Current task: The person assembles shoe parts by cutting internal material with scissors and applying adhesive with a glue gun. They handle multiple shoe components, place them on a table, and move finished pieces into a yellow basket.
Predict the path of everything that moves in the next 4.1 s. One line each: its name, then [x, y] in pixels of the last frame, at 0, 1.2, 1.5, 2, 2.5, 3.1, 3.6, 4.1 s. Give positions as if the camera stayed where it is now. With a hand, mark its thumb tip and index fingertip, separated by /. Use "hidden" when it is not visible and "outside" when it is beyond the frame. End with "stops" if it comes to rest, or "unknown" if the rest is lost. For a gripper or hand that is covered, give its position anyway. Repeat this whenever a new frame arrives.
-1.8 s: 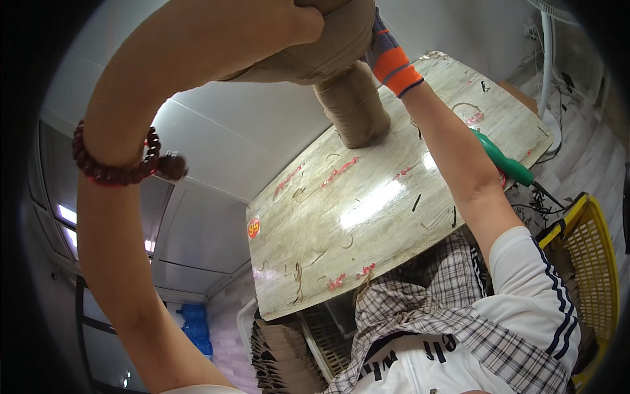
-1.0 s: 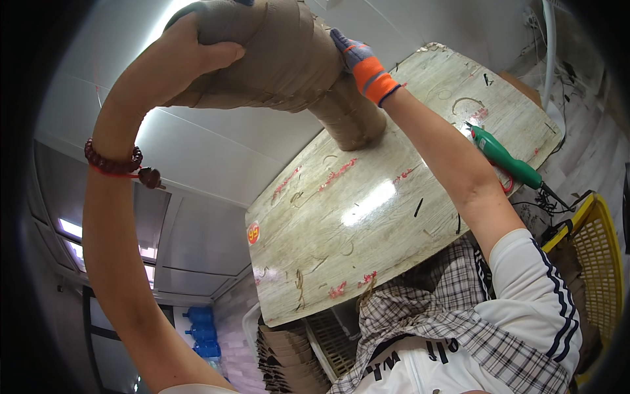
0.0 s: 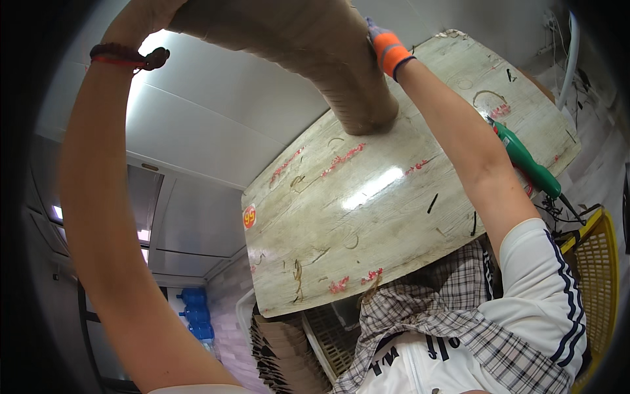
long stack of tan shoe uppers: [320, 44] [292, 204] [264, 220] [245, 244] [280, 264] [317, 244] [271, 286] [216, 388]
left hand: [236, 29]/[243, 10] [295, 300]/[285, 285] [286, 296]/[281, 281] [256, 279]/[256, 260] [282, 298]/[287, 274] [280, 278]/[287, 266] [265, 317]/[266, 305] outside
right hand: [364, 21]/[358, 29] [287, 165]/[288, 144] [359, 93]/[365, 99] [342, 136]/[333, 125] [426, 151]/[426, 145] [442, 130]/[433, 130] [381, 115]/[370, 112] [191, 334]/[187, 318]

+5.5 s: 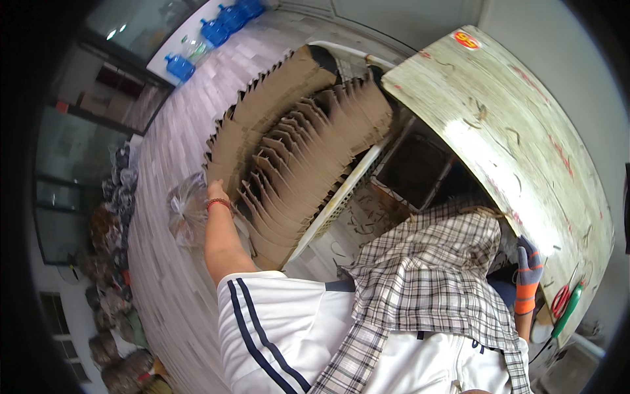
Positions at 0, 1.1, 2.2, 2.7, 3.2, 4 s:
long stack of tan shoe uppers: [258, 110] [325, 82] stops
long stack of tan shoe uppers: hidden hidden [422, 370] [412, 363] [411, 364] [407, 365]
left hand: [220, 176]/[217, 186] [513, 254]/[523, 260] [483, 362]/[485, 353] [465, 345]/[469, 333] [462, 336]/[469, 327] [451, 349]/[453, 335]
right hand: [521, 250]/[523, 238] [494, 344]/[498, 343] outside/[352, 387] [357, 388]/[358, 381] stops

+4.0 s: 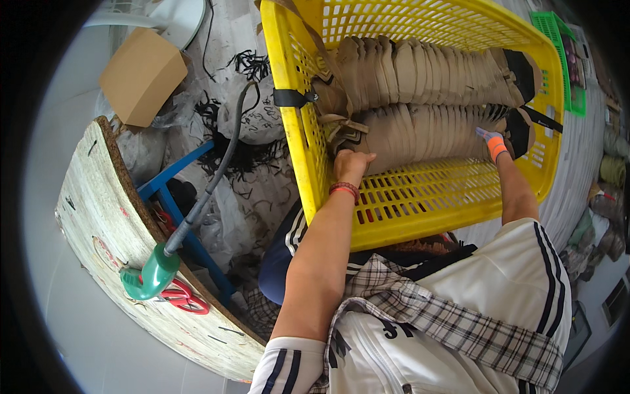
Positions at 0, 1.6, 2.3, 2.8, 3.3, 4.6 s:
long stack of tan shoe uppers: [428, 135] [413, 75] [157, 331] [173, 365] [183, 372] outside
green electric scissors: [153, 275] [153, 275] [153, 275] [153, 275] [136, 243] outside
left hand: [373, 158]/[355, 159] outside/[313, 389] [225, 374]/[222, 368] [230, 373]/[226, 367] [237, 374]/[233, 370] outside
right hand: [487, 129]/[480, 127] [566, 80]/[554, 59] [87, 286]/[85, 253] [141, 237]/[113, 226] [150, 193]/[130, 162] [269, 385]/[247, 393]

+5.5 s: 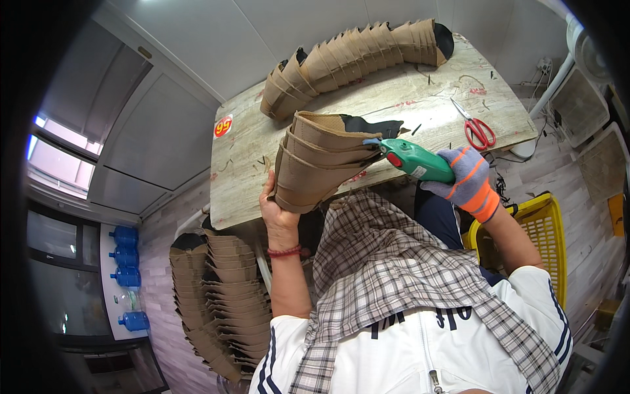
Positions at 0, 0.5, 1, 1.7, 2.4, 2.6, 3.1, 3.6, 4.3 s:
green electric scissors: [417, 161] [396, 163] [355, 149] [342, 115] [395, 128] [385, 138] [424, 154] [406, 153] [372, 137]
small bunch of tan shoe uppers: [319, 158] [312, 153] [289, 142] [296, 148] [224, 142] [259, 149] [316, 145] [320, 138] [303, 130]
left hand: [268, 174]/[278, 160] [275, 183]/[281, 165] [305, 193]/[293, 177] [319, 200]/[317, 189] [216, 161]/[211, 150] [216, 166]/[221, 152] [266, 153]/[277, 141] [280, 149]/[297, 136] [311, 165]/[307, 153]
right hand: [425, 186]/[440, 160] [403, 188]/[418, 160] [373, 169]/[388, 152] [363, 125]/[377, 136] [404, 144]/[418, 139] [398, 161]/[410, 139] [424, 178]/[437, 157] [406, 181]/[419, 156] [377, 161]/[394, 150]

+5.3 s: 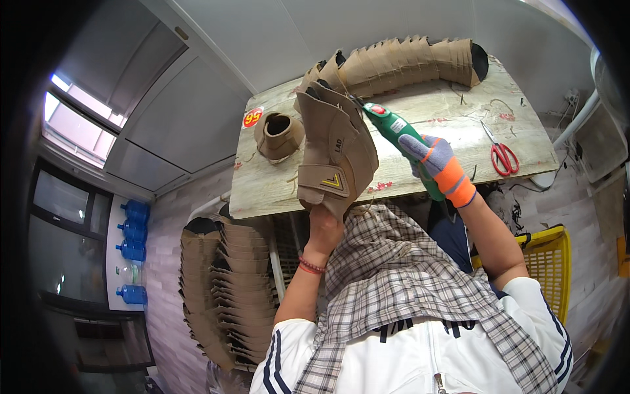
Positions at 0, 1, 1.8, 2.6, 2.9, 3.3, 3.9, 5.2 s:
green electric scissors: [397, 130] [426, 152] [442, 175] [419, 162] [410, 150] [412, 134] [444, 133] [423, 151]
small bunch of tan shoe uppers: [335, 153] [285, 122] [346, 141] [349, 124] [338, 120] [345, 119] [264, 108] [263, 105]
left hand: [338, 209]/[344, 193] [240, 119]/[250, 107] [303, 136]/[312, 128] [322, 137]/[323, 118] [342, 152]/[335, 134] [369, 168]/[366, 164] [288, 140]/[277, 131] [313, 140]/[309, 136]
right hand: [405, 140]/[410, 154] [428, 176]/[443, 160] [443, 197]/[462, 181] [419, 190]/[434, 172] [410, 173]/[424, 166] [415, 150]/[424, 161] [447, 146]/[451, 157] [425, 167]/[436, 167]

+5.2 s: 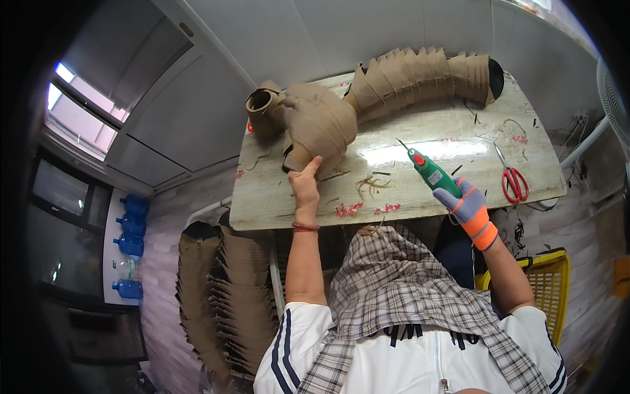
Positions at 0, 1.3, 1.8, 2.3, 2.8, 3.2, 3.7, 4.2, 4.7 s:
green electric scissors: [434, 174] [416, 189] [416, 178] [409, 185] [402, 177] [402, 175] [420, 159] [420, 206] [411, 215]
small bunch of tan shoe uppers: [318, 128] [335, 166] [343, 165] [340, 165] [328, 167] [334, 168] [325, 181] [308, 197] [316, 198]
left hand: [318, 156]/[313, 151] [320, 193]/[311, 170] [339, 199]/[334, 179] [342, 203]/[334, 186] [350, 216]/[348, 210] [355, 219]/[351, 211] [312, 218]/[305, 196] [257, 203]/[268, 191] [268, 200]/[280, 191]
right hand: [435, 193]/[446, 191] [416, 213]/[431, 199] [417, 207]/[432, 198] [411, 208]/[425, 203] [407, 193]/[418, 203] [409, 188]/[416, 202] [422, 181]/[434, 182] [422, 232]/[440, 207] [416, 241]/[430, 216]

